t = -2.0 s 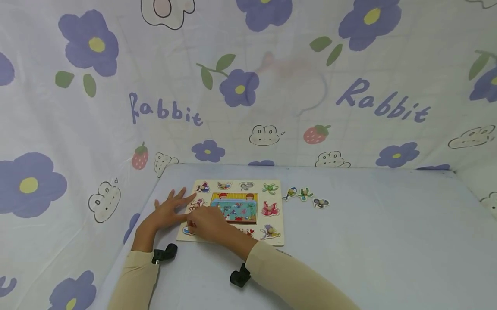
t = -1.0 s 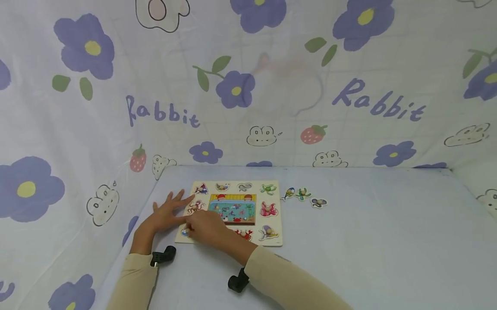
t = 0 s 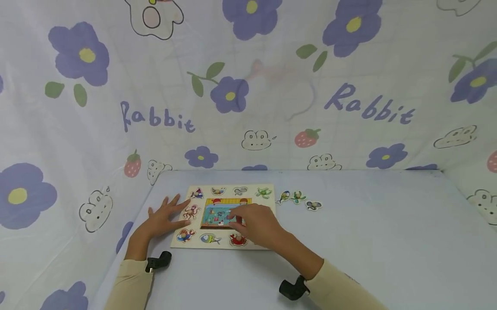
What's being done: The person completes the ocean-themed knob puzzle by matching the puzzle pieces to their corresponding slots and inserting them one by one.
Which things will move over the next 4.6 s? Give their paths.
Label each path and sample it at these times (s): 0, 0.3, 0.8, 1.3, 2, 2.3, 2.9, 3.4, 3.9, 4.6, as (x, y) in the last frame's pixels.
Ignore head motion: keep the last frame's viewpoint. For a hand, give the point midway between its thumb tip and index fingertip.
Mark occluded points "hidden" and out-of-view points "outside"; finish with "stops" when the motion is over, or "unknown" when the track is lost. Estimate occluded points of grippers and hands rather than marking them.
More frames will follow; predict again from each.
right hand: (235, 217) (250, 210) (267, 202) (279, 196) (302, 191) (312, 196) (313, 201) (313, 201) (312, 201) (311, 197)

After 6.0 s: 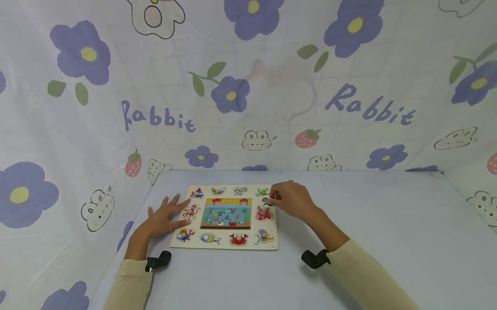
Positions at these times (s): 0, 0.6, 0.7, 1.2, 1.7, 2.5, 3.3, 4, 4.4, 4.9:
gray sea animal puzzle piece: (268, 201) (251, 196) (249, 195) (243, 192) stops
right hand: (272, 198) (257, 194) (255, 192) (249, 187) (245, 188) (244, 188) (244, 189) (244, 184) (254, 185) (265, 192)

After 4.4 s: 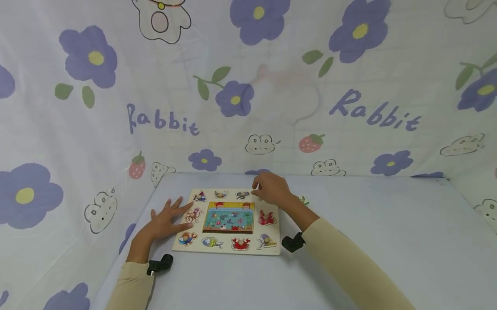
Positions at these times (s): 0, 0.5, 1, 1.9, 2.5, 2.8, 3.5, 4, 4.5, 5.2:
right hand: (257, 189) (268, 196) (281, 195) (299, 191) (301, 197) (302, 198) (303, 199) (301, 199) (303, 198) (298, 195)

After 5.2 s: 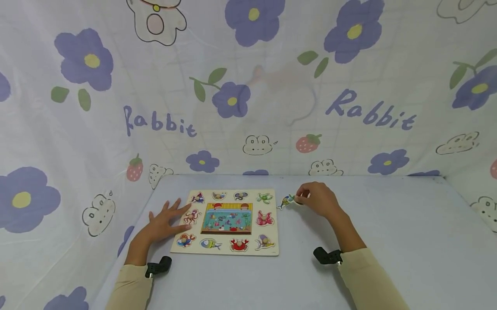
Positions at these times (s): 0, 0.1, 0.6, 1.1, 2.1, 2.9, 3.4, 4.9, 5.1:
green turtle puzzle piece: (295, 198) (293, 198) (282, 198) (270, 197) (264, 198) stops
right hand: (296, 195) (295, 195) (286, 193) (275, 193) (268, 193) (266, 193) (267, 193) (270, 191) (276, 188)

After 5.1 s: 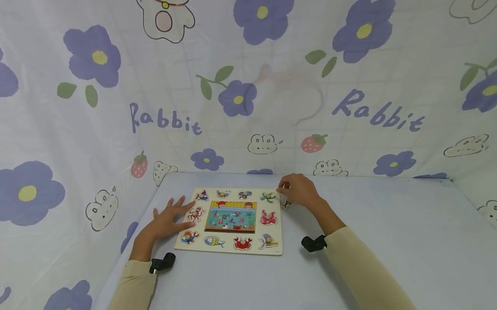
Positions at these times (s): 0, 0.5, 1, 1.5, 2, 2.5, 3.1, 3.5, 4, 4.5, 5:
right hand: (280, 188) (291, 194) (291, 196) (290, 196) (290, 196) (293, 196) (295, 196) stops

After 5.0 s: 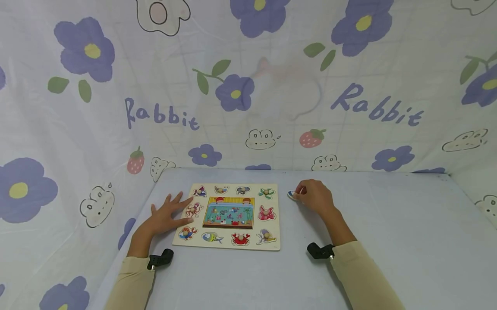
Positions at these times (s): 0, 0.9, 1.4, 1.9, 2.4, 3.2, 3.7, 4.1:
blue and yellow fish puzzle piece: (293, 195) (291, 192) (285, 191) (277, 194) (271, 196) (263, 201) (250, 210) (243, 214)
right hand: (296, 192) (294, 190) (287, 190) (282, 192) (276, 195) (267, 199) (257, 207) (251, 211)

